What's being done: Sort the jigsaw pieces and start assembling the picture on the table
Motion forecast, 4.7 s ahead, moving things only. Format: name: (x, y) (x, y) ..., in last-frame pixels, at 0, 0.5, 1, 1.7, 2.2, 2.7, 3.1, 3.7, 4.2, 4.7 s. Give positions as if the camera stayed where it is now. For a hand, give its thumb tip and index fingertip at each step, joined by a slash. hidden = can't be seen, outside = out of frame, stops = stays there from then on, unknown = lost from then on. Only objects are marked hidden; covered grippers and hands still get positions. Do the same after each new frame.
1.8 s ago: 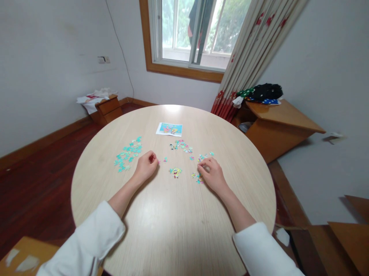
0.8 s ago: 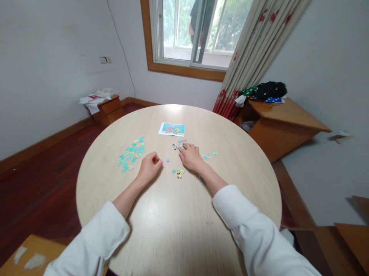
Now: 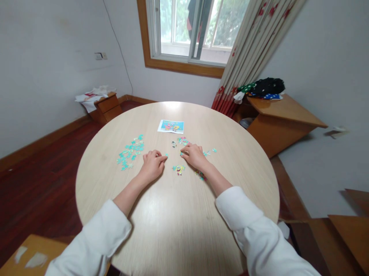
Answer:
teal and yellow jigsaw piece: (182, 155) (182, 154) (179, 157) (176, 164) (178, 165) (184, 169) (184, 172) stops
left hand: (163, 161)/(168, 160) (162, 159)/(166, 160) (167, 160)/(168, 159) (177, 169)/(176, 163) (176, 167)/(176, 164) (176, 171)/(178, 173) (176, 175)/(179, 175) stops
right hand: (182, 155)/(180, 154) (183, 156)/(182, 153) (182, 157)/(179, 156) (175, 166)/(179, 163) (178, 166)/(180, 163) (186, 170)/(185, 170) stops

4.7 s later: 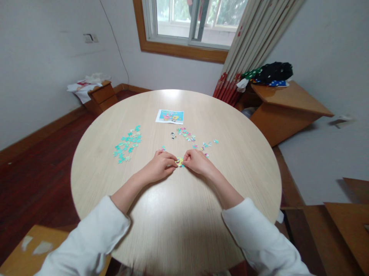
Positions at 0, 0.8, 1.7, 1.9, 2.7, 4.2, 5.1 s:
pink jigsaw piece: hidden hidden (161, 150) (160, 151) (158, 152) (154, 150) (154, 150)
left hand: (175, 168)/(178, 169) (166, 156)/(169, 157) (157, 151)/(160, 152) (155, 150)/(159, 151) (157, 152)/(156, 153) (170, 135)/(172, 138) (165, 139)/(167, 139)
right hand: (184, 163)/(184, 164) (192, 159)/(184, 161) (186, 163)/(177, 162) (186, 162)/(177, 161) (196, 153)/(188, 152) stops

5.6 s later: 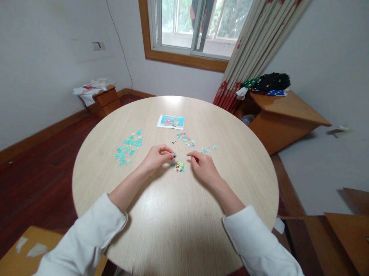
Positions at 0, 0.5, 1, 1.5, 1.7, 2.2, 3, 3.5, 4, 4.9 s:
black and white jigsaw piece: (174, 156) (178, 160) (179, 161) (179, 160) (179, 161) (179, 163) (179, 167) (178, 168) (177, 174) (177, 174)
left hand: (178, 155)/(173, 154) (179, 160)/(175, 162) (179, 160)/(175, 161) (181, 160)/(176, 157) (181, 160)/(179, 160) (182, 163)/(178, 163) (181, 167)/(176, 164) (179, 171)/(178, 169) (178, 177)/(177, 175) (177, 176)/(176, 177)
right hand: (192, 158)/(185, 157) (180, 162)/(175, 161) (180, 161)/(178, 163) (181, 160)/(177, 159) (181, 160)/(177, 159) (181, 162)/(178, 161) (181, 167)/(176, 167) (180, 168)/(176, 168) (185, 165)/(180, 163) (183, 171)/(180, 173)

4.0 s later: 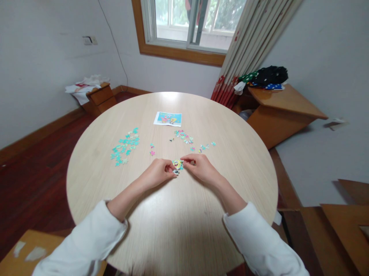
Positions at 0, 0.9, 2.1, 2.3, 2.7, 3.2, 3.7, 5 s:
right hand: (184, 163)/(178, 161) (181, 170)/(179, 172) (181, 170)/(177, 172) (181, 170)/(178, 172) (181, 170)/(177, 172) (180, 170)/(178, 172) (181, 170)/(177, 172) (185, 161)/(182, 162)

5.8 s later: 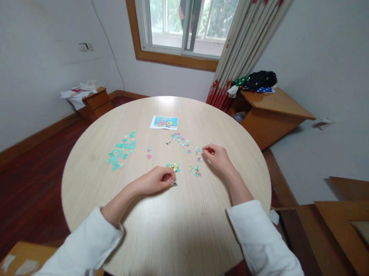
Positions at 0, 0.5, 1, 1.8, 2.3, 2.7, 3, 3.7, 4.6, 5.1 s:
black and white jigsaw piece: (174, 183) (155, 158) (146, 154) (148, 166) stops
assembled yellow cartoon jigsaw section: (174, 166) (174, 166) (174, 166) (174, 166) (174, 166) (172, 167) (168, 173) (166, 174) stops
bunch of multicoloured jigsaw pieces: (180, 140) (180, 140) (180, 140) (180, 140) (180, 140) (180, 140) (180, 140) (182, 141) (191, 151) (189, 155)
left hand: (172, 183)/(172, 185) (154, 155)/(154, 157) (144, 152)/(146, 153) (145, 164)/(147, 166) (145, 165)/(147, 166) (146, 163)/(146, 163) (144, 161)/(145, 161) (157, 160)/(155, 150) (156, 161)/(156, 152) (155, 162)/(157, 155)
right hand: (204, 151)/(201, 152) (198, 153)/(195, 154) (197, 153)/(195, 153) (199, 154)/(196, 154) (196, 160)/(191, 160) (169, 179)/(167, 166) (164, 187)/(162, 171) (180, 154)/(186, 140) (179, 156)/(181, 145) (189, 155)/(192, 147)

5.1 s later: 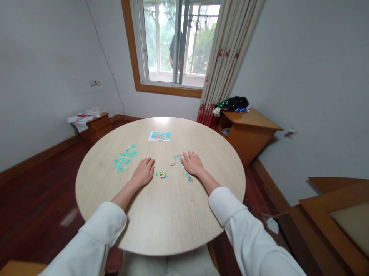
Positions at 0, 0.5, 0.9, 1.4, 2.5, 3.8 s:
assembled yellow cartoon jigsaw section: (162, 175) (162, 175) (164, 176) (164, 183) (164, 188) (162, 188)
bunch of multicoloured jigsaw pieces: (181, 161) (183, 165) (184, 168) (181, 169) (187, 171) (187, 171)
left hand: (153, 166)/(154, 161) (152, 170)/(154, 167) (159, 183)/(165, 177) (156, 186)/(162, 182) (157, 194)/(163, 189) (154, 191)/(160, 190)
right hand: (181, 159)/(184, 153) (170, 161)/(172, 154) (172, 167)/(172, 159) (179, 167)/(176, 162) (176, 185)/(173, 186) (176, 193)/(171, 189)

